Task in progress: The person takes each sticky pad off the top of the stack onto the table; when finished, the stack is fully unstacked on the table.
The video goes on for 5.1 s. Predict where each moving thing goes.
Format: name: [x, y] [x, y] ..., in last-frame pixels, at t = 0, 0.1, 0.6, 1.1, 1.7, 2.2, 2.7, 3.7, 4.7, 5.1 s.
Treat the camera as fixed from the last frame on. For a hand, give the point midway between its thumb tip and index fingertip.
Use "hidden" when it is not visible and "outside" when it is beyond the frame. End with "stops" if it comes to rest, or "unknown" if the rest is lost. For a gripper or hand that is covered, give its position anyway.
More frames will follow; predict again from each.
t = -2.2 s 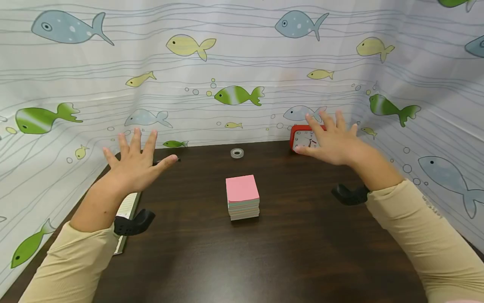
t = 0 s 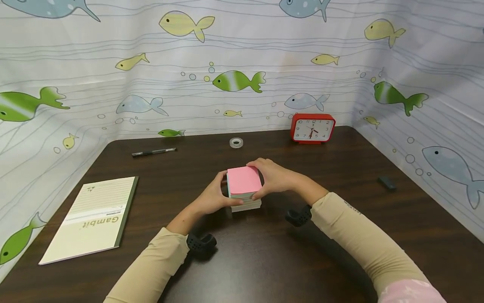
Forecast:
pink sticky pad: [244, 180] [245, 179] [250, 177] [267, 171] [277, 178] [276, 186] [276, 188] [279, 192] stops
blue sticky pad: hidden [235, 181] [235, 181] [235, 181] [235, 181] [235, 181] [235, 181] [235, 178] [243, 177] [252, 178]
right hand: [246, 183] [246, 182] [252, 178] [269, 174] [279, 179] [279, 186] [276, 185] [244, 181] [244, 184] [252, 182]

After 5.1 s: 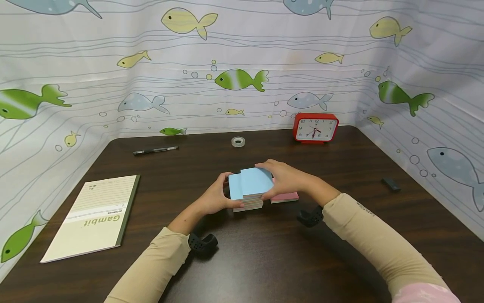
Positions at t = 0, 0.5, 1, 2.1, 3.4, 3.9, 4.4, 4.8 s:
blue sticky pad: [256, 181] [275, 181] [294, 181] [315, 185] [323, 186] stops
blue sticky pad: [235, 186] [235, 186] [235, 186] [235, 186] [235, 186] [235, 186] [253, 188] [264, 188]
right hand: [254, 182] [273, 182] [292, 181] [314, 184] [278, 178] [245, 183] [249, 188] [262, 186]

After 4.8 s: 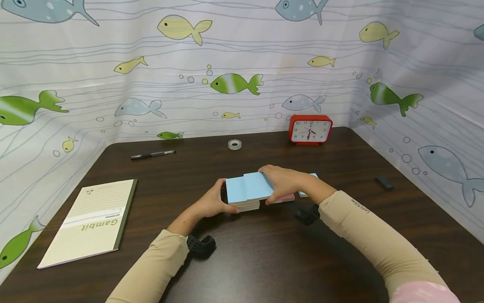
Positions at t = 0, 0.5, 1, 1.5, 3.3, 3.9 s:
blue sticky pad: [258, 185] [284, 183] [306, 181] [320, 180] [337, 180] [339, 180]
right hand: [258, 187] [284, 185] [306, 183] [321, 182] [342, 181] [272, 186]

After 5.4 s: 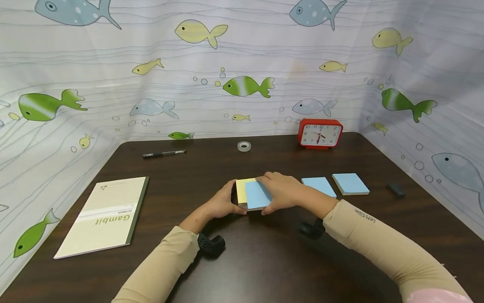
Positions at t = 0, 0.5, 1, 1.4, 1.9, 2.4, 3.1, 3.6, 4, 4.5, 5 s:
blue sticky pad: [259, 194] [268, 213] [258, 237] [254, 238] [258, 237] stops
yellow sticky pad: [242, 190] [242, 190] [242, 190] [242, 190] [242, 190] [250, 190] [247, 191] [260, 194] [277, 204] [290, 219] [297, 229]
right hand: [254, 197] [264, 216] [255, 241] [250, 239] [248, 211] [246, 192] [242, 193] [254, 197] [270, 208] [284, 222] [293, 232]

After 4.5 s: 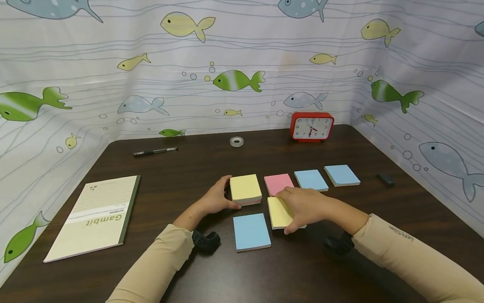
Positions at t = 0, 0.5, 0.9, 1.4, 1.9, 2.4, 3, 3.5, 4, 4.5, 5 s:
yellow sticky pad: [282, 213] [290, 222] [289, 224] [292, 224] [295, 228] stops
yellow sticky pad: [245, 187] [245, 187] [245, 187] [245, 187] [245, 187] [242, 190] [241, 191] [241, 186] [247, 191] [251, 195] [272, 198]
right hand: [277, 217] [286, 225] [286, 227] [283, 223] [269, 203] [238, 189] [238, 195] [238, 191] [243, 195] [248, 198] [267, 200]

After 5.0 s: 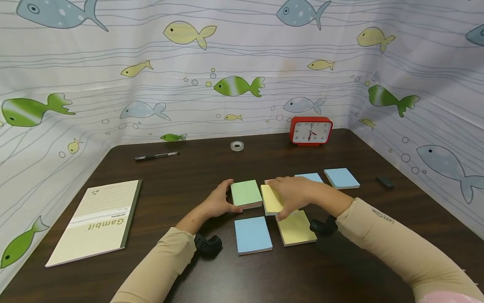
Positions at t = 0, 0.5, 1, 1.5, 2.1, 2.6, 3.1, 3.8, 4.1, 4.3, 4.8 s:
yellow sticky pad: [274, 199] [295, 206] [314, 213] [324, 216] [321, 222] stops
green sticky pad: [246, 193] [246, 193] [246, 193] [246, 193] [246, 193] [246, 193] [240, 191] [242, 191] [250, 193] [258, 191] [276, 202]
right hand: [268, 202] [290, 210] [311, 216] [322, 219] [303, 210] [253, 192] [236, 198] [244, 192] [254, 195] [261, 196] [281, 207]

